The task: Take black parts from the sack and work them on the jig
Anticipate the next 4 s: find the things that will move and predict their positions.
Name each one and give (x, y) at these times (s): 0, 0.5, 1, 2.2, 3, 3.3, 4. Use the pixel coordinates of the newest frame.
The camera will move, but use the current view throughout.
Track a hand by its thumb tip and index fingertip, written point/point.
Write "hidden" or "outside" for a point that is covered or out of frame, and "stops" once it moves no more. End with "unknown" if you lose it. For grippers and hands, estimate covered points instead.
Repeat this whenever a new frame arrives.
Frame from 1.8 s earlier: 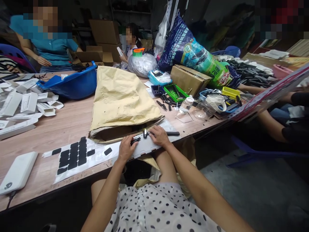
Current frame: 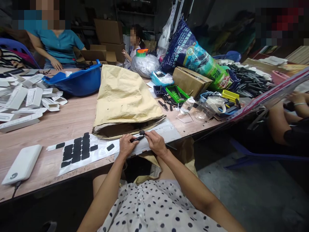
small hammer with black handle: (142, 133) (149, 130) (151, 134) stops
black pen-shaped plastic part: (137, 139) (138, 139) (137, 137) (137, 141) (136, 140) (134, 142) (135, 145)
left hand: (136, 141)/(137, 140) (136, 141)/(136, 140) (136, 140)/(136, 139) (135, 144)/(136, 140) (134, 141)/(134, 145) (133, 146)/(135, 144) (134, 147)/(137, 145)
right hand: (146, 137)/(141, 133) (154, 132)/(149, 130) (154, 133)/(151, 133) stops

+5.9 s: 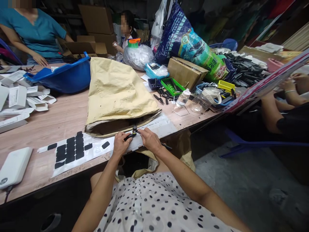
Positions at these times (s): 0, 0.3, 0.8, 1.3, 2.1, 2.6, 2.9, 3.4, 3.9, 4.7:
small hammer with black handle: (135, 130) (136, 124) (137, 124) (143, 126) stops
black pen-shaped plastic part: (130, 136) (131, 135) (131, 135) (130, 135) (127, 134) (129, 134) (130, 135) (134, 156) hidden hidden
left hand: (131, 138)/(132, 134) (131, 137)/(132, 135) (129, 137)/(132, 136) (127, 136)/(130, 134) (129, 132)/(127, 136) (130, 136)/(129, 135) (131, 137)/(128, 134) (135, 161)/(139, 156) (125, 170)/(130, 170) (132, 169)/(134, 168)
right hand: (141, 135)/(136, 131) (142, 132)/(135, 126) (142, 132)/(137, 125) (147, 131)/(143, 127) stops

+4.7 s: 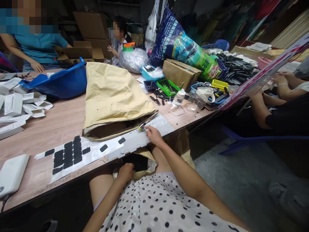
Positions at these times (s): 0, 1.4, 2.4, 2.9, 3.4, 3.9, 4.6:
small hammer with black handle: (143, 127) (144, 126) (130, 134) (135, 131) (144, 129) stops
black pen-shaped plastic part: hidden (129, 137) (127, 137) (130, 136) (130, 137) (136, 145) hidden
left hand: (132, 171)/(134, 170) (129, 138)/(129, 136) (129, 138)/(131, 136) (130, 138)/(131, 135) (130, 138)/(131, 136) (135, 147)/(136, 145) (141, 156)/(141, 158)
right hand: (146, 131)/(143, 129) (146, 131)/(145, 133) (137, 138)/(131, 133) (141, 136)/(135, 131) (151, 129)/(146, 128) stops

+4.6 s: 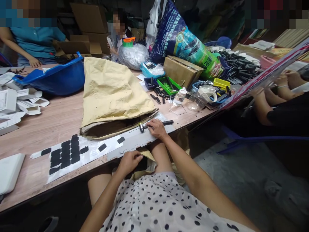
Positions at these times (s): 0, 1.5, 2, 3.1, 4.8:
small hammer with black handle: (142, 128) (142, 128) (136, 128) (139, 125) (142, 127)
left hand: (140, 156)/(140, 158) (129, 137)/(129, 135) (130, 138)/(130, 135) (130, 139)/(131, 136) (115, 128)/(115, 129)
right hand: (148, 127)/(145, 126) (147, 127)/(145, 126) (140, 132)/(136, 130) (143, 129)/(140, 127) (146, 128)/(145, 127)

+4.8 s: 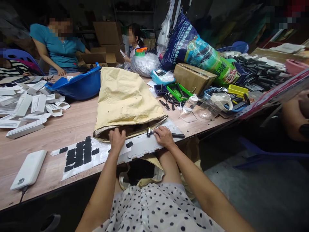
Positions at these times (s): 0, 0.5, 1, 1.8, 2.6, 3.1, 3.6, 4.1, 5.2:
small hammer with black handle: (150, 132) (150, 133) (150, 132) (149, 133) (150, 132) (143, 136) (143, 135) (150, 130) (150, 132)
black pen-shaped plastic part: hidden hidden hidden (124, 137) (138, 144) (137, 143) (138, 142) (138, 144) hidden
right hand: (154, 133)/(153, 132) (154, 134)/(153, 133) (154, 134)/(153, 132) (154, 133)/(153, 132) (154, 134)/(152, 133) (148, 142)/(143, 136) (148, 143)/(143, 136) (156, 134)/(151, 130) (154, 135)/(151, 132)

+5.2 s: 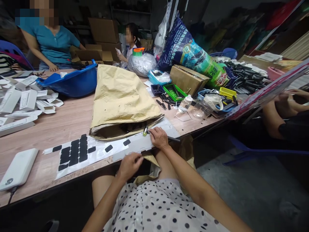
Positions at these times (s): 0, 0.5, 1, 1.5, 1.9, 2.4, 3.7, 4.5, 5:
small hammer with black handle: (146, 131) (146, 131) (146, 132) (144, 131) (135, 137) (139, 137) (146, 130) stops
left hand: (138, 156)/(141, 156) (124, 133)/(125, 130) (134, 142)/(135, 140) (133, 143)/(134, 141) (133, 143)/(133, 142) (133, 143)/(134, 141) (139, 172)/(141, 171) (121, 130)/(121, 130) (132, 142)/(132, 139)
right hand: (150, 134)/(148, 131) (150, 134)/(147, 131) (150, 134)/(148, 131) (148, 135)/(144, 132) (140, 141)/(136, 138) (143, 140)/(140, 138) (150, 132)/(148, 130) stops

